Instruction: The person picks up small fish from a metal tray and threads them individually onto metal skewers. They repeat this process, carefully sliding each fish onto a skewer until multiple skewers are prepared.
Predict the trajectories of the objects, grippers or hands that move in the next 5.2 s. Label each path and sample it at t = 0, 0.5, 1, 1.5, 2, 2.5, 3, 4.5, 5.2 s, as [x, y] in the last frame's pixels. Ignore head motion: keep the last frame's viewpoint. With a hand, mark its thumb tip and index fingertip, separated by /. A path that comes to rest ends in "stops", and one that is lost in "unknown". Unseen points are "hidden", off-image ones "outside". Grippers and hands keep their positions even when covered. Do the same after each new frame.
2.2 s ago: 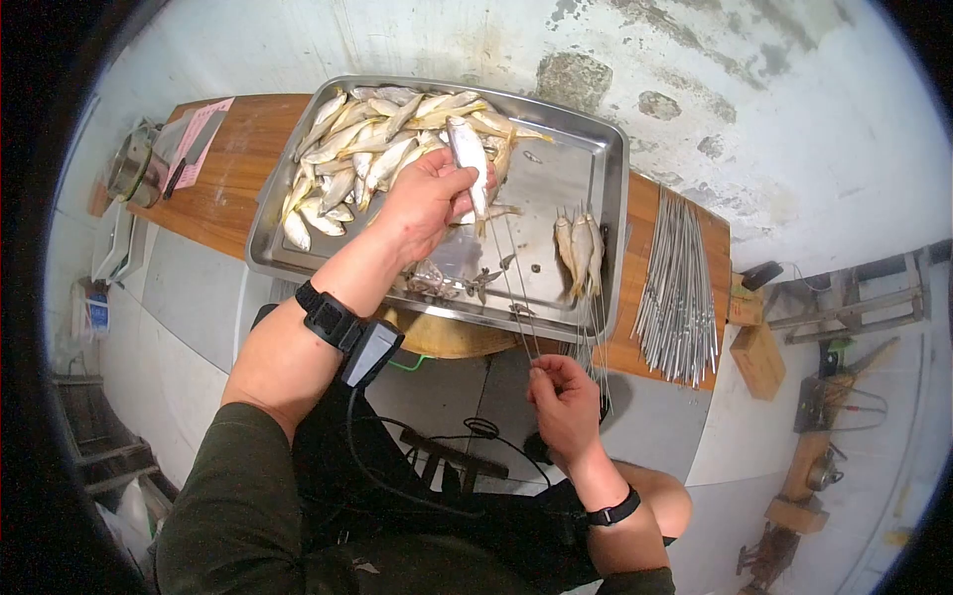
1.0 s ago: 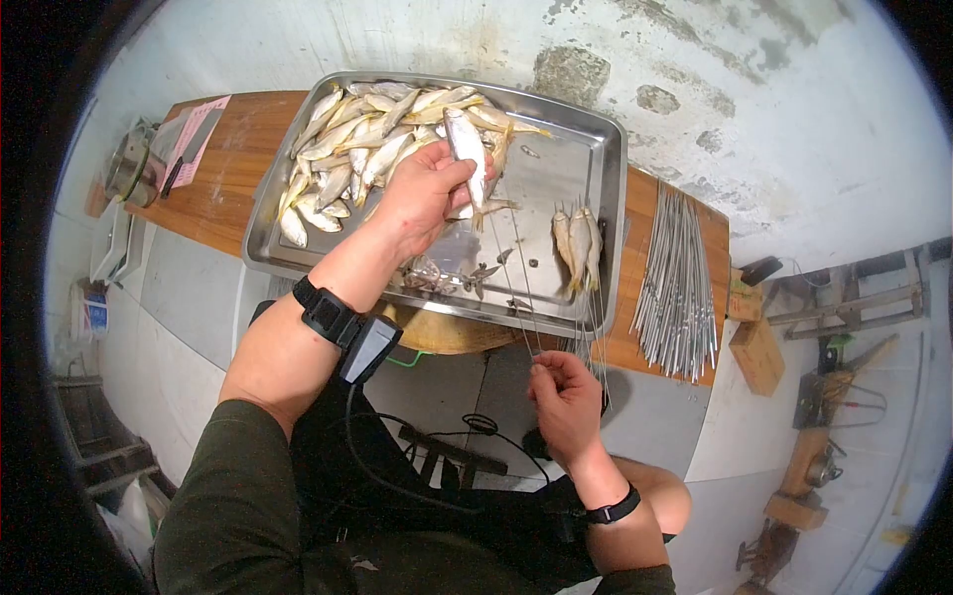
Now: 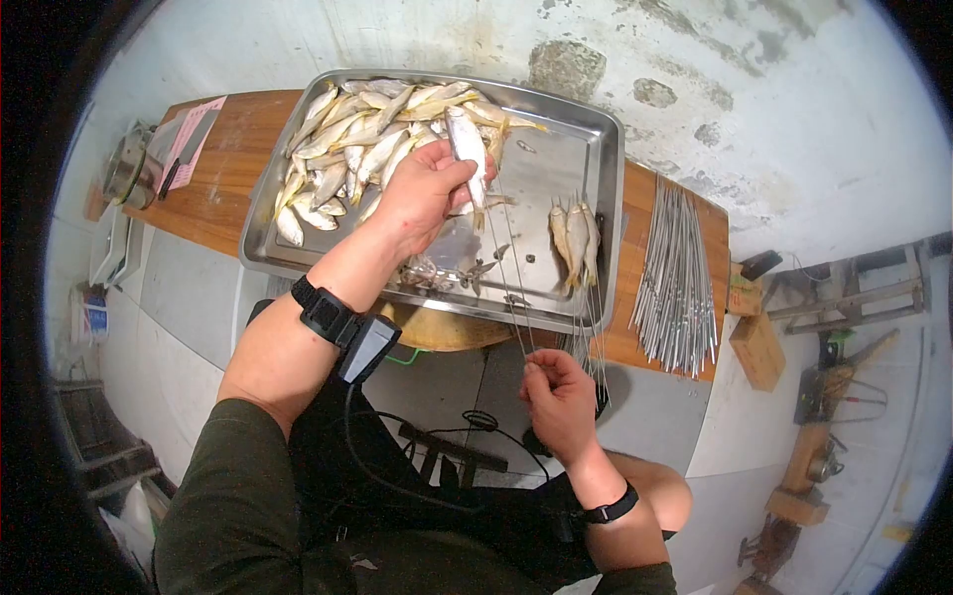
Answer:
small silver fish: [469, 155] [469, 155] [473, 158] [477, 169] [471, 164] [468, 159] [470, 165] [474, 183] [471, 194]
pair of thin metal skewers: [511, 281] [509, 280] [510, 278] [509, 274] [506, 270] [505, 269] [506, 268] [506, 258] [503, 257]
left hand: [474, 163]/[482, 154] [475, 165]/[482, 155] [476, 165]/[484, 159] [481, 173]/[492, 169] [471, 162]/[484, 163] [475, 164]/[482, 157] [474, 164]/[485, 162] [465, 157]/[483, 166] [457, 149]/[477, 159]
right hand: [528, 366]/[529, 362] [526, 365]/[526, 361] [522, 361]/[522, 358] [517, 354]/[516, 352] [515, 349]/[515, 345] [514, 349]/[514, 346] [514, 346]/[513, 345] [513, 336]/[513, 333] [512, 336]/[509, 335]

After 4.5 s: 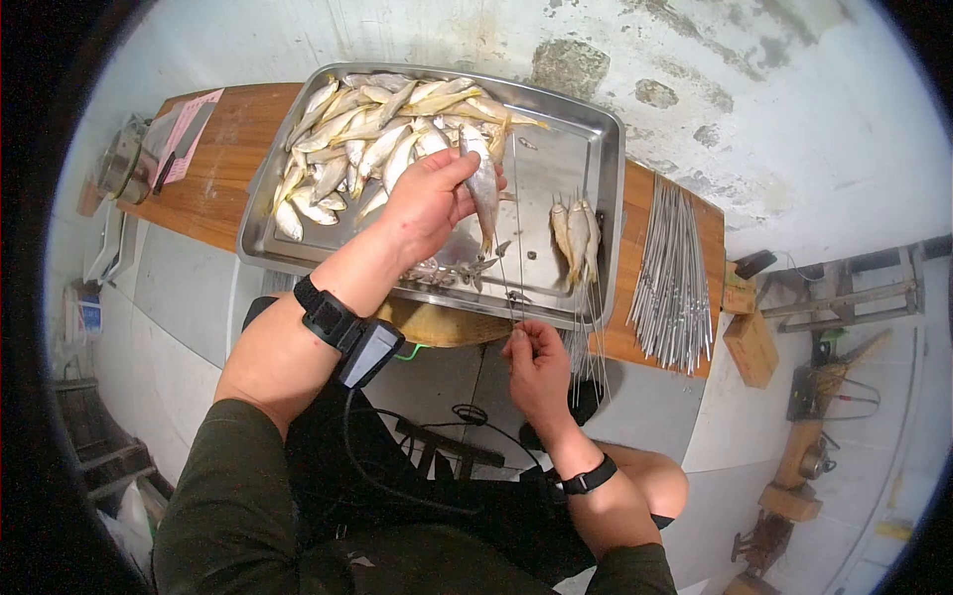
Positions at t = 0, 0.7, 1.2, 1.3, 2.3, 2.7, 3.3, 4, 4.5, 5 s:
small silver fish: [481, 180] [477, 191] [474, 193] [475, 193] [487, 214] [490, 220] [464, 169] [450, 135] stops
pair of thin metal skewers: [509, 254] [506, 253] [502, 252] [502, 251] [506, 252] [512, 251] [493, 249] [478, 239] stops
left hand: [473, 154]/[490, 163] [464, 145]/[483, 156] [464, 148]/[480, 158] [464, 147]/[480, 158] [480, 165]/[496, 176] [475, 180]/[486, 196] [465, 178]/[479, 181] [452, 147]/[469, 146] [461, 158]/[472, 149] [459, 155]/[465, 146]
right hand: [516, 332]/[516, 329] [515, 332]/[511, 331] [509, 331]/[507, 327] [511, 330]/[510, 327] [509, 328]/[507, 326] [516, 329]/[514, 325] [521, 335]/[525, 328] [517, 349]/[519, 329] [519, 356]/[520, 340] [520, 356]/[518, 343]

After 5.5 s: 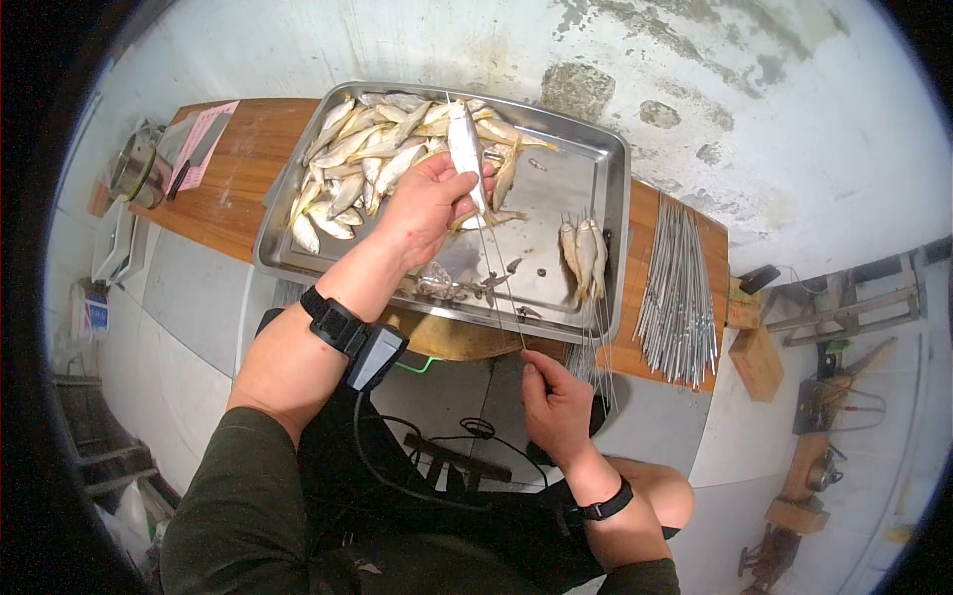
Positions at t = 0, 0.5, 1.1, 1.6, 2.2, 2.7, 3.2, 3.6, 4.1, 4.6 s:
small silver fish: [466, 153] [466, 153] [469, 153] [473, 156] [474, 161] [480, 169] [470, 162] [473, 162] [468, 165] [469, 171]
left hand: [477, 175]/[483, 166] [477, 175]/[482, 164] [478, 177]/[483, 166] [482, 181]/[491, 170] [480, 174]/[492, 174] [488, 183]/[499, 186] [471, 163]/[485, 170] stops
right hand: [530, 367]/[528, 354] [531, 368]/[526, 356] [532, 366]/[527, 356] [535, 365]/[532, 353] [523, 362]/[522, 349] [515, 354]/[512, 346] [514, 357]/[512, 347] [517, 355]/[514, 346] [509, 348]/[509, 338] [499, 343]/[498, 334]

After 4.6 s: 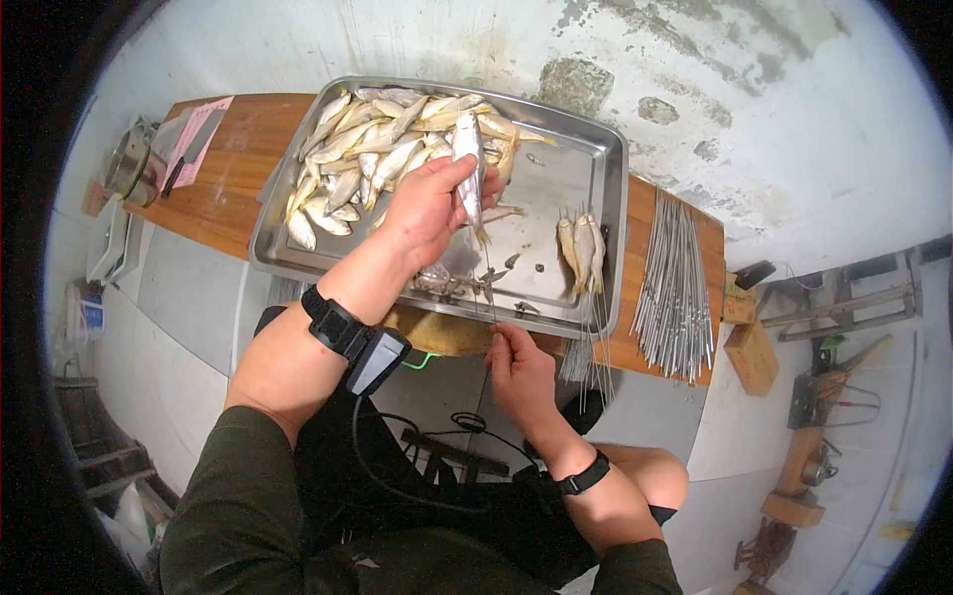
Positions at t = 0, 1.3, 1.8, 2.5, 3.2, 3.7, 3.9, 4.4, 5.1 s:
small silver fish: [469, 167] [471, 178] [467, 183] [470, 191] [470, 200] [471, 204] [470, 203] [469, 203] [479, 213]

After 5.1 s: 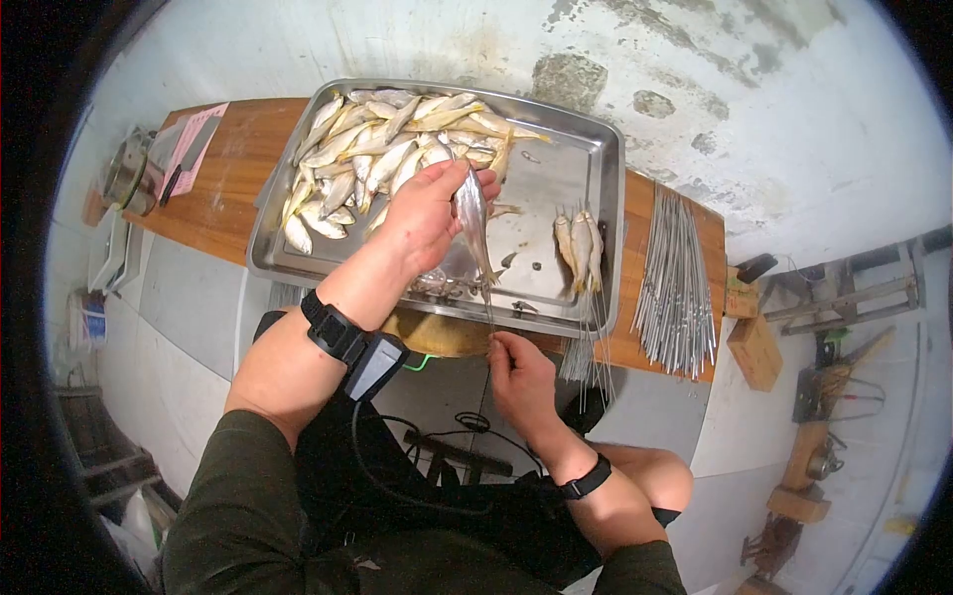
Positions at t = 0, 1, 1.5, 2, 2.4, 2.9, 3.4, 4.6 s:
small silver fish: [472, 213] [459, 203] [455, 197] [464, 204] [476, 218] [473, 217] [481, 227] [483, 226]
left hand: [463, 161]/[477, 164] [445, 146]/[457, 153] [439, 141]/[456, 146] [452, 150]/[466, 155] [467, 166]/[482, 171] [463, 162]/[479, 167] [474, 172]/[490, 182] [475, 169]/[493, 183]
right hand: [496, 342]/[498, 335] [505, 353]/[507, 343] [513, 361]/[514, 346] [504, 360]/[505, 341] [503, 347]/[503, 333] [499, 341]/[501, 331] [496, 333]/[500, 324] [487, 336]/[485, 340]

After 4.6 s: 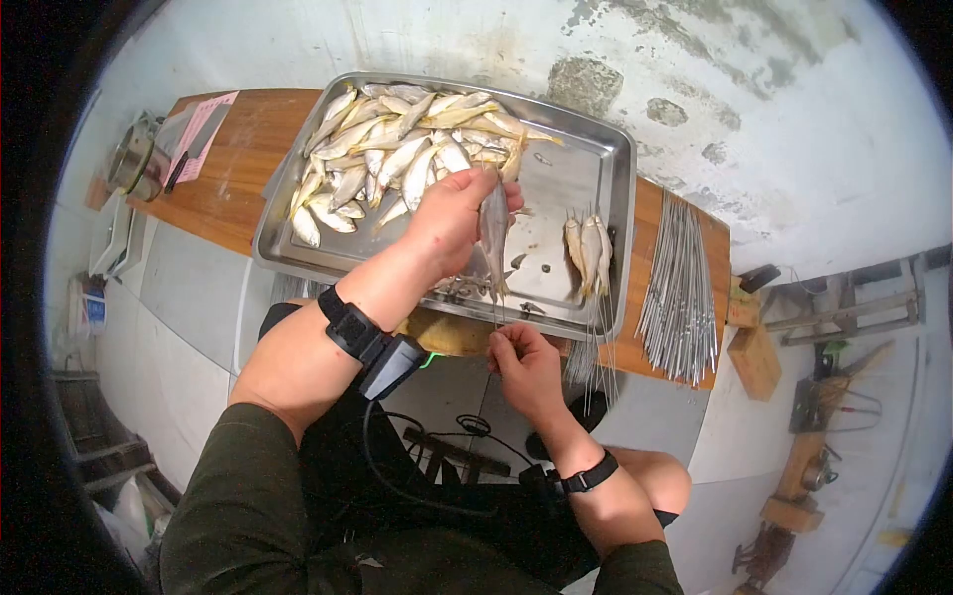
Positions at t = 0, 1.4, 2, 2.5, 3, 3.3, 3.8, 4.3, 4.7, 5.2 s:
small silver fish: [494, 226] [583, 246] stops
pair of thin metal skewers: [496, 268] [585, 314] stops
small yellow-tailed fish: [453, 155] hidden hidden hidden [516, 149] [476, 187] [468, 202] [480, 188] [483, 179] [473, 166]
pair of thin metal skewers: hidden hidden hidden hidden [628, 277] [662, 274] [543, 296] [523, 278] [521, 276] [556, 257]
left hand: [492, 169]/[508, 184] [499, 187]/[487, 183] [508, 197]/[510, 192] [516, 194]/[512, 190] [495, 111]/[510, 123] [464, 156]/[472, 158] [463, 184]/[467, 178] [476, 168]/[482, 172] [482, 170]/[489, 162] [478, 166]/[489, 154]
right hand: [496, 336]/[493, 340] [655, 329]/[656, 330] [609, 334]/[623, 338] [610, 331]/[619, 334] [622, 324]/[624, 324] [647, 325]/[646, 324] [553, 378]/[554, 375] [530, 347]/[532, 345] [530, 346]/[530, 345] [555, 401]/[557, 391]

